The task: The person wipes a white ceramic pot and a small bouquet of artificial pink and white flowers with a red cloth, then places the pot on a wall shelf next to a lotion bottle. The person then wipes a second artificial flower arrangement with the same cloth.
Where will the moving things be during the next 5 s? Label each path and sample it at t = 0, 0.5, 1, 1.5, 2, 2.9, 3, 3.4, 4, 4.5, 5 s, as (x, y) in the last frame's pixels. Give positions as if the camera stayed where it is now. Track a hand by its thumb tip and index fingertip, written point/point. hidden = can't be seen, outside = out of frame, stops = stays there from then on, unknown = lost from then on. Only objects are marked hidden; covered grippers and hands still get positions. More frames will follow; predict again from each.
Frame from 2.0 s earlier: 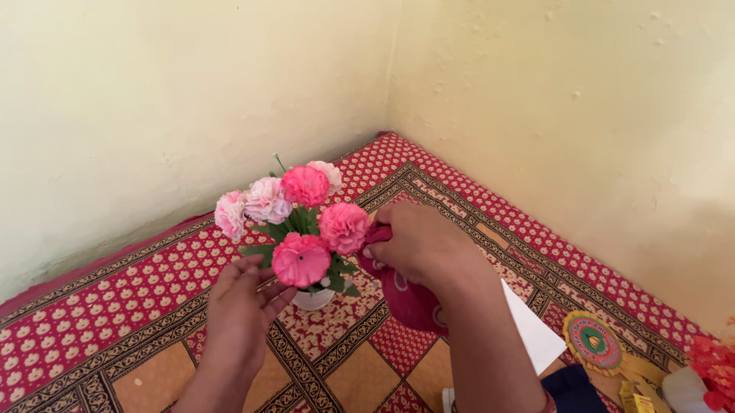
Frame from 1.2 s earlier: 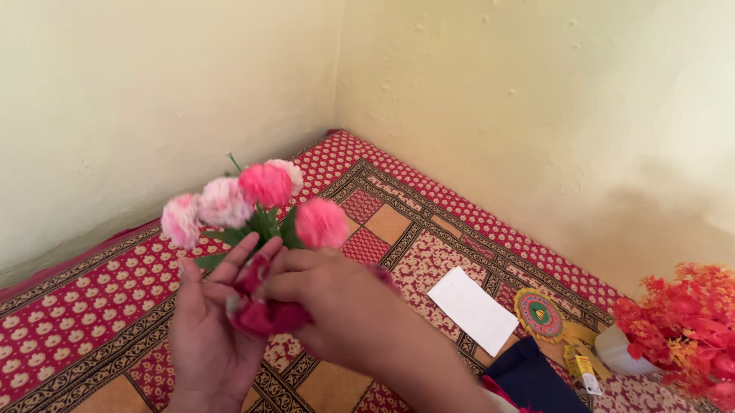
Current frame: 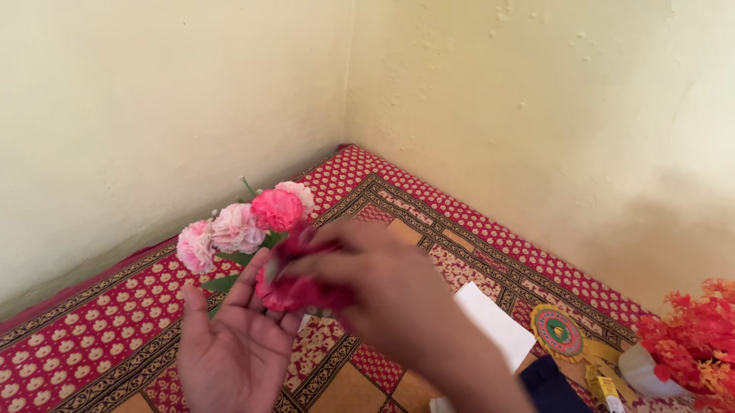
red patterned cloth: (304, 281) (260, 295) (265, 319) (273, 280) (281, 269) (285, 326) (298, 326) (347, 285) (325, 292) (364, 318) (301, 314)
left hand: (181, 285)/(270, 251) (173, 281)/(266, 251) (172, 273)/(280, 237) (178, 280)/(273, 249) (186, 281)/(269, 253) (183, 284)/(263, 255) (188, 282)/(267, 253) (192, 281)/(263, 251) (259, 284)/(254, 238) (245, 288)/(227, 263) (249, 297)/(286, 295)
right hand: (327, 299)/(299, 278) (276, 317)/(252, 304) (280, 339)/(258, 331) (299, 316)/(261, 289) (304, 305)/(267, 277) (307, 340)/(274, 328) (332, 337)/(294, 326) (353, 287)/(331, 250) (326, 311)/(304, 299) (371, 306)/(324, 291) (303, 311)/(286, 285)

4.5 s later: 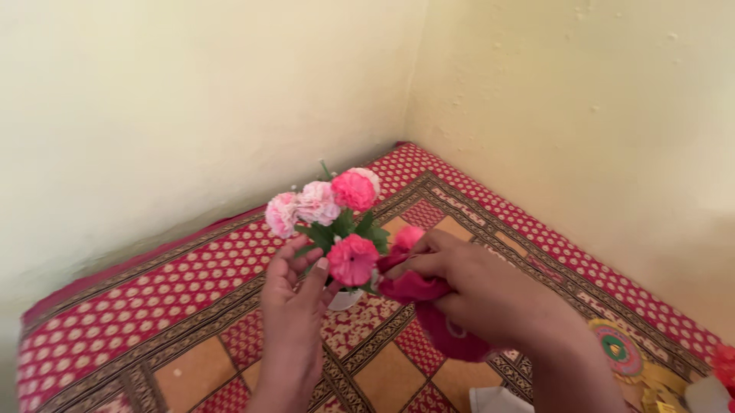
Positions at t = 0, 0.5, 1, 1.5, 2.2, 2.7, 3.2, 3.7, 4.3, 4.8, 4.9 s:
red patterned cloth: (431, 307) (370, 297) (377, 330) (368, 330) (321, 278) (324, 302) (326, 296) (455, 299) (445, 338) (413, 337) (402, 328)
left hand: (320, 268)/(305, 245) (316, 279)/(348, 282) (326, 271)/(351, 269) (323, 279)/(351, 280) (290, 255)/(316, 248) (288, 262)/(317, 254) (280, 265)/(307, 255) (357, 307)/(364, 304) (380, 300)/(379, 291) (374, 315)/(371, 297) (372, 313)/(369, 294)
right hand: (438, 297)/(394, 279) (372, 295)/(358, 270) (395, 337)/(372, 325) (380, 339)/(373, 326) (332, 307)/(322, 266) (349, 323)/(334, 309) (355, 316)/(351, 309) (441, 291)/(436, 267) (432, 324)/(424, 315) (404, 313)/(382, 292) (402, 310)/(384, 291)

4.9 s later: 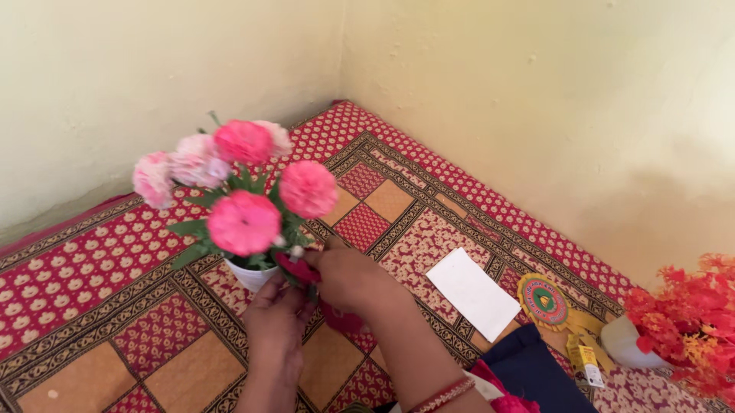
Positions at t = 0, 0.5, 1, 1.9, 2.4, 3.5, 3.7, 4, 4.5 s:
white pot with pink artificial flowers: (241, 201) (241, 201) (241, 201) (241, 201) (241, 201) (262, 208) (243, 208) (255, 213) (272, 205)
red patterned cloth: (327, 301) (336, 303) (355, 304) (376, 320) (342, 306) (303, 330) (305, 324) (320, 303) (353, 301)
left hand: (299, 287)/(295, 267) (301, 295)/(298, 270) (256, 271)/(289, 265) (233, 273)/(293, 263) (248, 260)/(295, 258) (228, 247)/(236, 242) (227, 249)/(240, 253) (248, 250)/(255, 240) (238, 269)/(249, 260)
right hand: (325, 283)/(307, 263) (320, 279)/(300, 250) (343, 289)/(312, 275) (374, 310)/(343, 311) (336, 288)/(307, 278) (306, 326)/(283, 315) (313, 319)/(285, 300) (319, 292)/(301, 269) (348, 281)/(324, 261)

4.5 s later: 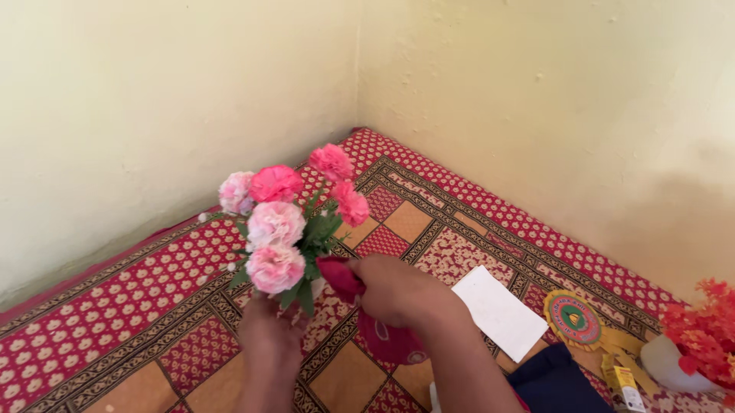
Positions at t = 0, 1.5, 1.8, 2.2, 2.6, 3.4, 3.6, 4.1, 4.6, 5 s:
white pot with pink artificial flowers: (293, 232) (293, 232) (293, 232) (297, 223) (287, 224) (272, 212) stops
red patterned cloth: (373, 319) (331, 310) (357, 361) (339, 332) (358, 330) (338, 325) (309, 307) (342, 348) (334, 285) (368, 301)
left hand: (263, 291)/(273, 282) (297, 316)/(296, 282) (290, 322)/(295, 290) (263, 272)/(258, 264) (282, 266)/(286, 259) (282, 287)/(293, 274) (296, 290)/(304, 278) (262, 290)/(302, 280) (264, 266)/(310, 268) (308, 256)/(323, 258)
right hand: (367, 300)/(343, 281) (324, 297)/(309, 259) (335, 352)/(327, 332) (318, 313)/(309, 280) (325, 302)/(319, 282) (320, 309)/(312, 287) (307, 294)/(299, 275) (319, 331)/(311, 313) (323, 268)/(327, 239) (352, 276)/(362, 255)

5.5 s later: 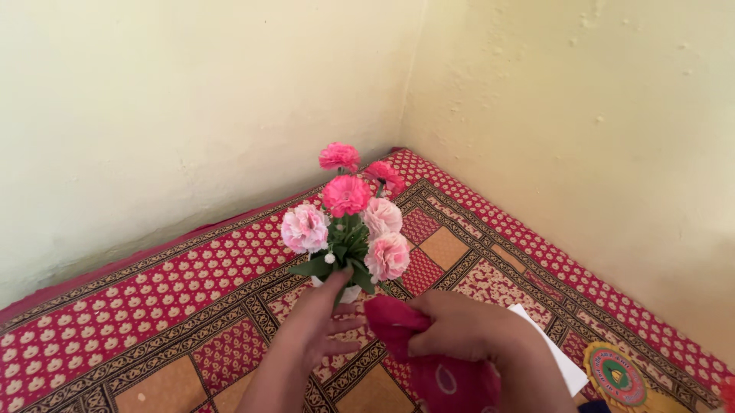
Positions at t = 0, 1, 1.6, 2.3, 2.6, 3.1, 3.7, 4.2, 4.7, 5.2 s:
white pot with pink artificial flowers: (345, 233) (345, 233) (345, 233) (345, 233) (345, 233) (345, 233) (341, 229) (350, 234) (351, 196) (495, 63)
red patterned cloth: (434, 361) (431, 335) (376, 314) (425, 343) (375, 304) (389, 319) (328, 317) (364, 358) (382, 356) (382, 356)
left hand: (347, 271)/(348, 287) (340, 288)/(354, 247) (330, 294)/(348, 247) (351, 286)/(347, 253) (347, 281)/(353, 258) (337, 292)/(352, 284) (300, 269)/(331, 273) (355, 300)/(334, 265) (367, 262)/(328, 233) (437, 190)/(391, 169)
right hand: (415, 351)/(401, 333) (408, 311)/(405, 290) (371, 313)/(357, 273) (409, 322)/(402, 305) (374, 306)/(359, 272) (376, 303)/(368, 283) (330, 337)/(316, 306) (358, 374)/(340, 351) (349, 293)/(383, 236) (409, 228)/(477, 155)

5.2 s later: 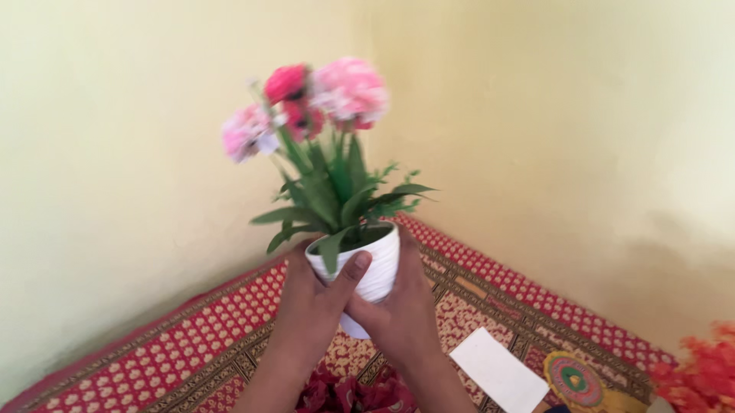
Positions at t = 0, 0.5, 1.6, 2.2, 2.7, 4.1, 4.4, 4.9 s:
white pot with pink artificial flowers: (336, 206) (405, 96) outside hidden outside outside outside outside
left hand: (360, 256)/(333, 240) (355, 157)/(385, 172) outside unknown
right hand: (340, 288)/(391, 224) (437, 167)/(452, 149) outside unknown

